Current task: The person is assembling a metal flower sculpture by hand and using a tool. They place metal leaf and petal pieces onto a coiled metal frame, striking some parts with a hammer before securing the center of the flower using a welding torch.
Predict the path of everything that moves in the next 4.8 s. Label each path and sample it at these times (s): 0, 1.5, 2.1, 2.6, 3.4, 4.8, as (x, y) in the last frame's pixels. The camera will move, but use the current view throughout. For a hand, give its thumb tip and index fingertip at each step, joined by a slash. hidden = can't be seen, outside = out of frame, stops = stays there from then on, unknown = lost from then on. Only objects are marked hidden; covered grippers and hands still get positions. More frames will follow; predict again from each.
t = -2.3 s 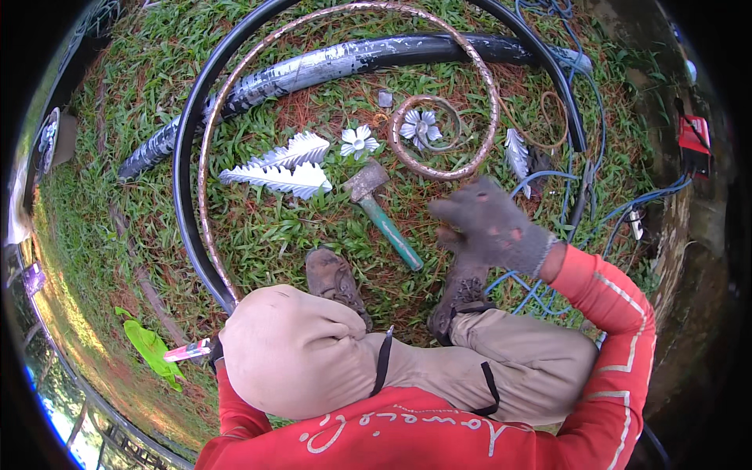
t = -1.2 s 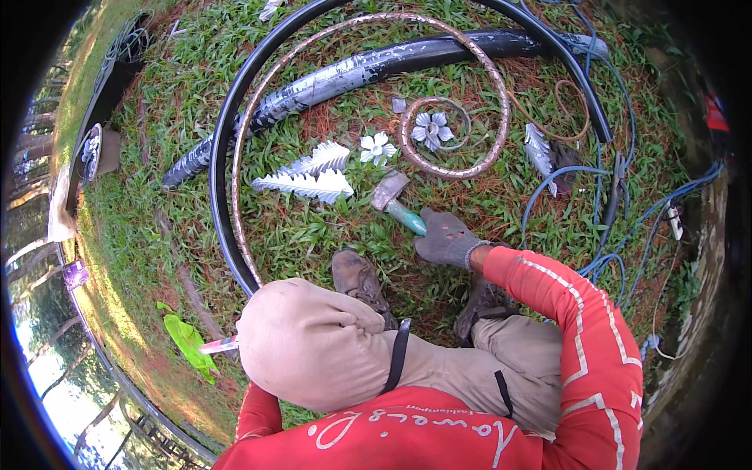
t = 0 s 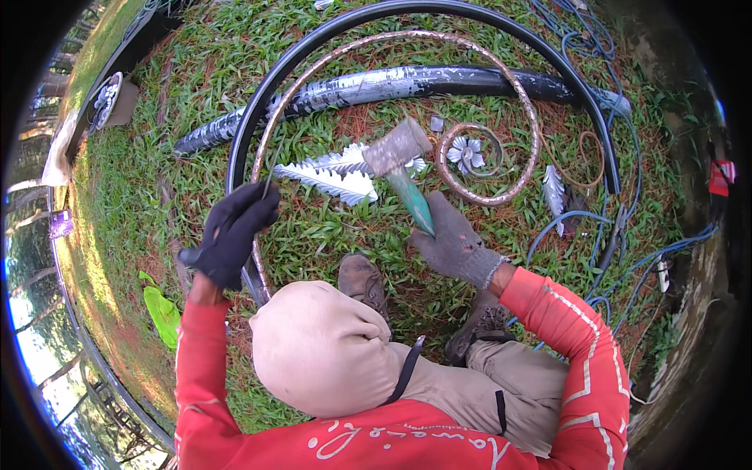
green-handled hammer: (408, 188) (385, 92) (395, 87) (374, 98) (374, 94) (381, 88)
thin welding rod: (267, 188) (361, 91) (368, 95) (363, 98) (352, 98) (355, 103)
left hand: (272, 198)/(278, 189) (358, 99)/(351, 105) (361, 110)/(354, 107) (360, 107)/(351, 110) (352, 107)/(352, 101) (354, 126)/(349, 138)
right hand: (417, 228)/(426, 205) (389, 137)/(401, 99) (394, 134)/(412, 96) (382, 146)/(392, 105) (376, 150)/(390, 106) (383, 130)/(394, 96)

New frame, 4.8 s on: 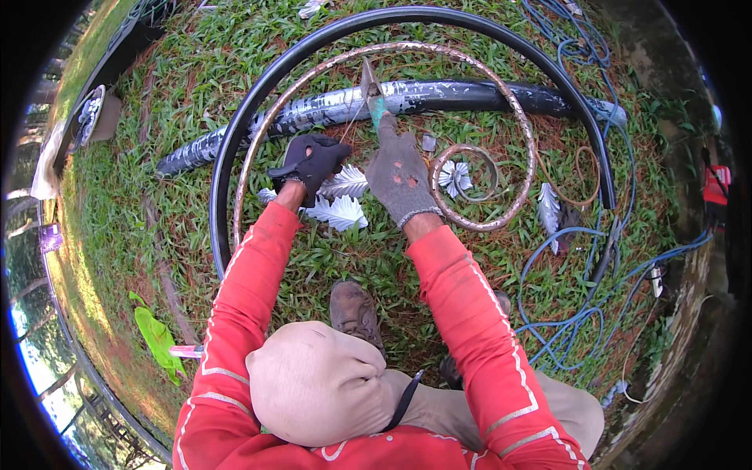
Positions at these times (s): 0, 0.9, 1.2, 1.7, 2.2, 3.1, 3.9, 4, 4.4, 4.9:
green-handled hammer: (377, 108) (510, 155) (564, 258) (502, 281) (500, 269) (472, 261) (470, 266) (465, 271) (471, 262) (474, 260)
thin welding rod: (350, 123) (396, 158) (401, 195) (409, 253) (431, 226) (423, 248) (421, 253) (420, 253) (427, 267) (416, 272)
left hand: (348, 148)/(344, 160) (368, 175)/(364, 169) (388, 183)/(390, 178) (362, 245)/(366, 239) (402, 226)/(401, 222) (387, 263)/(386, 256) (391, 268)/(389, 262) (391, 268)/(390, 262) (393, 280)/(394, 269) (393, 193)/(399, 167)
right hand: (379, 154)/(392, 117) (525, 203)/(535, 155) (556, 295)/(577, 257) (507, 311)/(519, 278) (502, 301)/(514, 268) (485, 285)/(491, 262) (487, 287)/(493, 267) (483, 297)/(487, 275) (484, 283)/(489, 265) (488, 280)/(494, 262)

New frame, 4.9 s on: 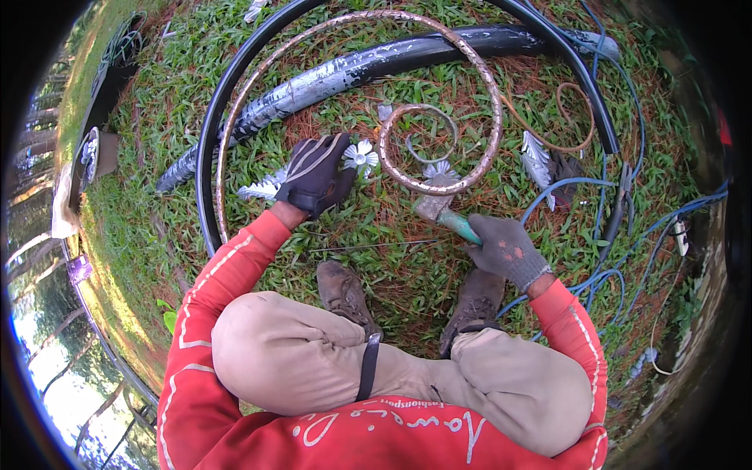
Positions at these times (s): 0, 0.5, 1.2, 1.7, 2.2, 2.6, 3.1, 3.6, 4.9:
green-handled hammer: (458, 224) (469, 176) (463, 174) (465, 207) (425, 273) (436, 274) stops
silver metal flower: (361, 157) (353, 162) (344, 145) (364, 139) (404, 135) (400, 145) (402, 142) (404, 140) (408, 141)
welding electrode holder with blue cable: (620, 202) (620, 202) (620, 202) (620, 202) (620, 202) (620, 202) (626, 200) (568, 185) (481, 201)
left hand: (351, 168)/(351, 141) (339, 163)/(338, 148) (329, 148)/(330, 148) (350, 137)/(353, 129) (375, 141)/(382, 132) (374, 159)/(383, 147) (379, 128)/(386, 135) stops
right hand: (473, 245)/(477, 225) (465, 198)/(469, 164) (458, 168)/(451, 167) (479, 242)/(463, 187) (447, 284)/(431, 267) (585, 236)/(599, 230) (607, 221)/(614, 226) (562, 249)/(562, 231) (492, 264)/(498, 238)

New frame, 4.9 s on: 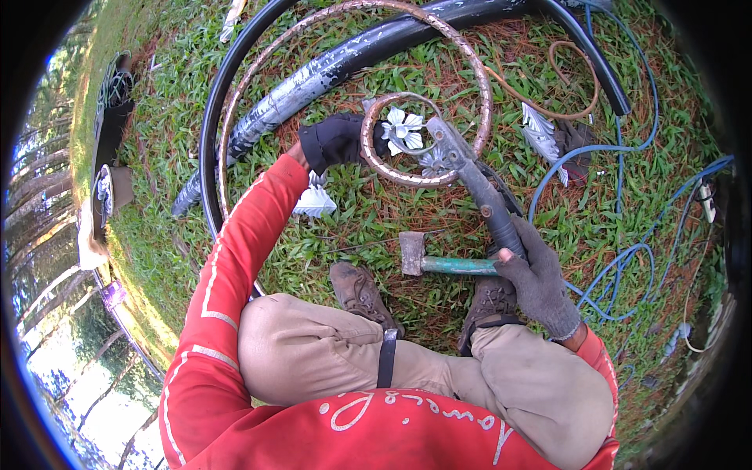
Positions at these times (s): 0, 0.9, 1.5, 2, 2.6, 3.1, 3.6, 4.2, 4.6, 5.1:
left hand: (370, 127)/(379, 130) (370, 129)/(381, 131) (373, 128)/(381, 132) (374, 127)/(382, 131) (368, 132)/(378, 127) (370, 126)/(384, 129) (371, 145)/(379, 133) (372, 127)/(381, 129) stops
right hand: (500, 255)/(507, 224) (494, 255)/(502, 219) (495, 254)/(502, 217) (494, 252)/(501, 218) (492, 251)/(499, 213) (491, 250)/(498, 215) (491, 250)/(499, 211) (499, 250)/(505, 217) (495, 251)/(503, 217) (491, 251)/(498, 219)

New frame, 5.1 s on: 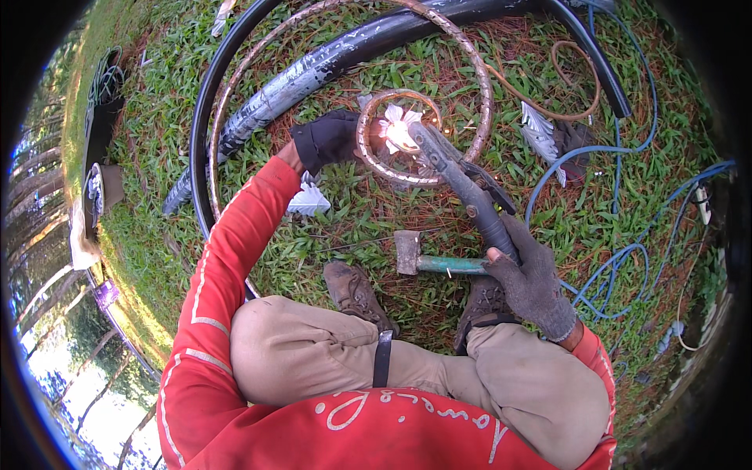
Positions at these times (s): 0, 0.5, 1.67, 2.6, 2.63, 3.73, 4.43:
welding electrode holder with blue cable: (465, 188) (475, 175) (467, 190) (481, 172) (480, 171) (466, 191) (486, 146)
left hand: (371, 121)/(382, 131) (370, 125)/(382, 126) (369, 126)/(380, 125) (355, 118)/(368, 127) (354, 119)/(366, 128) (360, 248)/(360, 225) (314, 247)/(322, 234)
right hand: (490, 252)/(497, 220) (495, 250)/(510, 210) (491, 253)/(502, 218) (501, 247)/(513, 211) (501, 248)/(512, 212) (491, 254)/(499, 218) (514, 231)/(516, 198)

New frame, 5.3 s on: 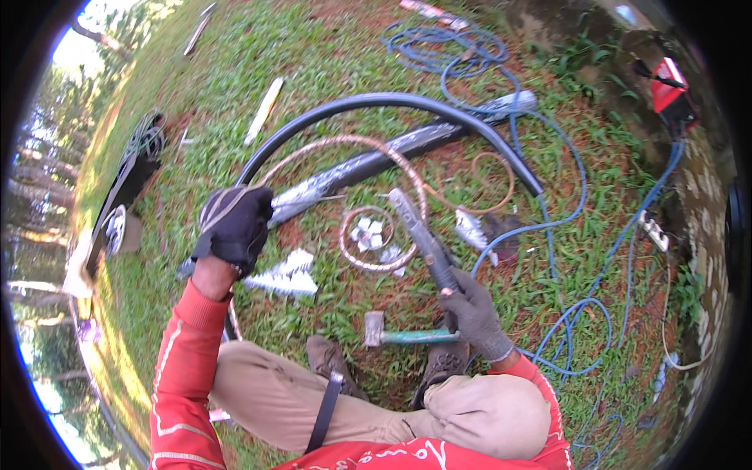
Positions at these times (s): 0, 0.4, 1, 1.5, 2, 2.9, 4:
thin welding rod: (296, 202) (305, 215) (320, 219) (325, 217) (326, 218) (328, 211) (353, 212)
welding electrode holder with blue cable: (428, 243) (409, 256) (410, 263) (407, 263) stops
left hand: (260, 212)/(262, 208) (271, 225)/(271, 221) (289, 217)/(288, 211) (291, 215)/(293, 207) (288, 211)/(294, 204) (290, 203)/(295, 195) (335, 191)/(338, 185)
right hand: (442, 292)/(441, 274) (433, 300)/(430, 281) (432, 304)/(437, 284) (430, 303)/(436, 283) stops

